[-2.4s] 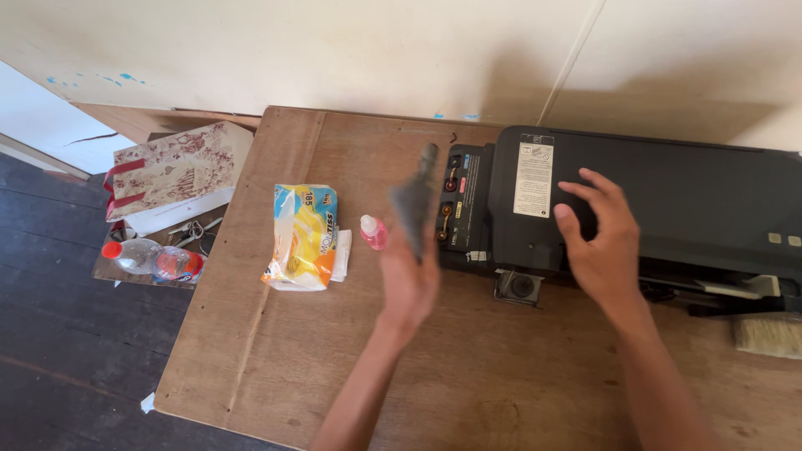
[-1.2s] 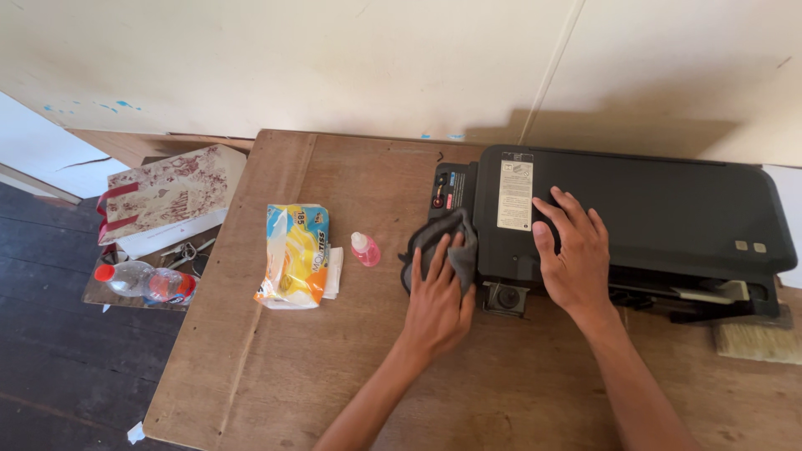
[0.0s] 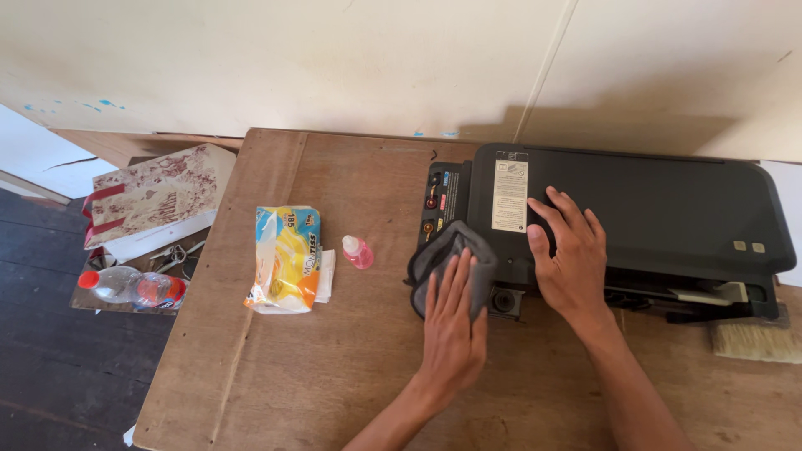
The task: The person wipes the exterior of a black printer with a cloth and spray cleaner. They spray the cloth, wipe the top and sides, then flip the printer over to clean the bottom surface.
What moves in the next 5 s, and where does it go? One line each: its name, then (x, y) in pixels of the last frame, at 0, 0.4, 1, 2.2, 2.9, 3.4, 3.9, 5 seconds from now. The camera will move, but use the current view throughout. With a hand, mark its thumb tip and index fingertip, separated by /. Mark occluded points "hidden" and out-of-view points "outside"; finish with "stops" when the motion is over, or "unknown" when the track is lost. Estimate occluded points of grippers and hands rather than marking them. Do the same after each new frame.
black printer: (614, 227) (614, 227) (614, 227) (614, 227) (595, 222) (601, 226) (601, 261) (628, 336)
gray and yellow cloth: (451, 263) (457, 246) (471, 251) (435, 306) (597, 362) (584, 346) (558, 361) (505, 305)
left hand: (481, 309)/(470, 261) (491, 284)/(478, 236) (500, 297)/(504, 243) (388, 301)/(395, 278) (570, 296)/(564, 301) (556, 283)/(562, 301) (540, 303)/(534, 306) (531, 257)/(524, 280)
right hand: (532, 226)/(533, 201) (532, 226)/(532, 201) (560, 221)/(530, 203) (757, 211)/(758, 189) (777, 207)/(748, 204) (701, 169)/(700, 163) (738, 242)/(738, 229) (698, 428)/outside

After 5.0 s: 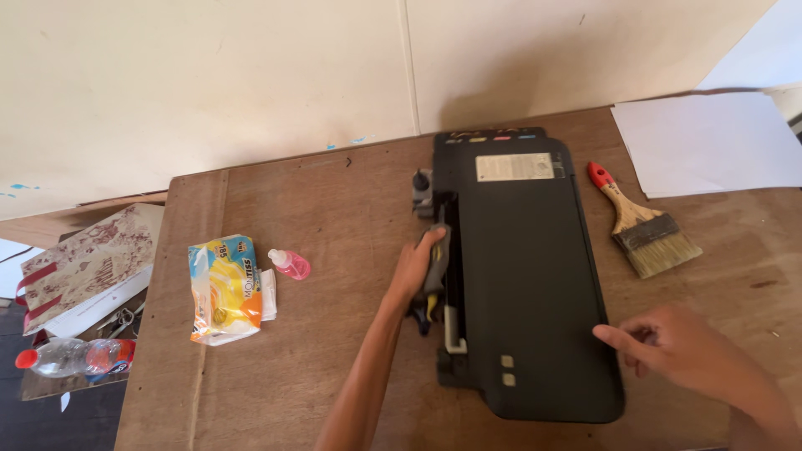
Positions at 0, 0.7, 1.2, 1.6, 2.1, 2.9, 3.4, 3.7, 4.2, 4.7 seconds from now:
black printer: (526, 273) (490, 252) (440, 218) (436, 222) (437, 212) (447, 209) (467, 212) stops
gray and yellow cloth: (431, 281) (361, 288) (395, 379) (399, 371) (381, 349) (367, 314) (383, 317) (367, 307) (470, 259) (464, 217)
left hand: (437, 231)/(444, 255) (348, 240)/(343, 224) (394, 350)/(330, 311) (373, 330)/(326, 309) (348, 304)/(316, 279) (333, 271)/(316, 247) (352, 272)/(331, 245) (348, 270)/(299, 242) (436, 242)/(429, 215) (405, 240)/(388, 208)
right hand: (597, 333)/(631, 363) (522, 339)/(522, 355) (435, 347)/(414, 323) (575, 169)/(579, 149) (554, 185)/(555, 169) (565, 222)/(572, 202) (587, 228)/(597, 207) (579, 241)/(617, 205) (491, 267)/(490, 256) (482, 210)/(479, 188)

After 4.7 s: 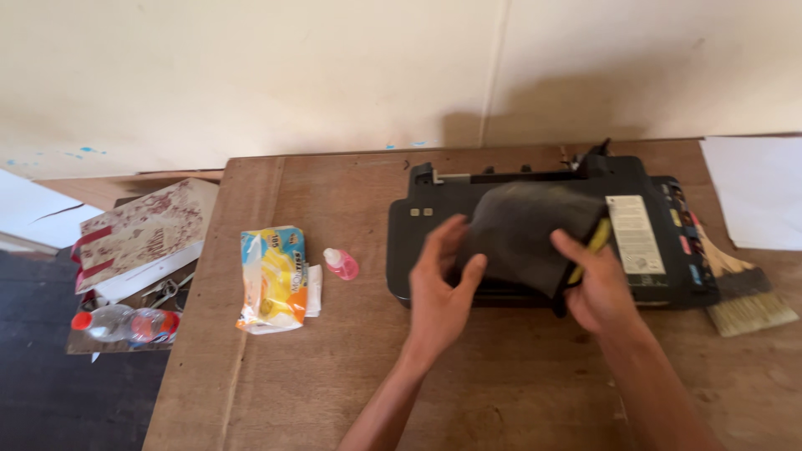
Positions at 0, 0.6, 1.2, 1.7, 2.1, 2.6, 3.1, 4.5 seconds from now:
gray and yellow cloth: (535, 238) (569, 209) (575, 210) (590, 209) (592, 210) (594, 211) (633, 206) (720, 188)
small pink spray bottle: (342, 264) (335, 268) (387, 257) (446, 257) (445, 257) (445, 256) (452, 256) (476, 254)
left hand: (475, 256)/(460, 219) (357, 263)/(315, 247) (411, 258)/(392, 245) (455, 266)/(457, 208) (448, 267)/(451, 208) (449, 268)/(451, 216) (453, 266)/(459, 218) (471, 263)/(486, 224)
right hand: (559, 235)/(555, 209) (592, 214)/(599, 182) (596, 211)/(605, 179) (613, 210)/(622, 181) (616, 211)/(623, 183) (618, 211)/(625, 183) (662, 211)/(661, 186) (763, 206)/(750, 171)

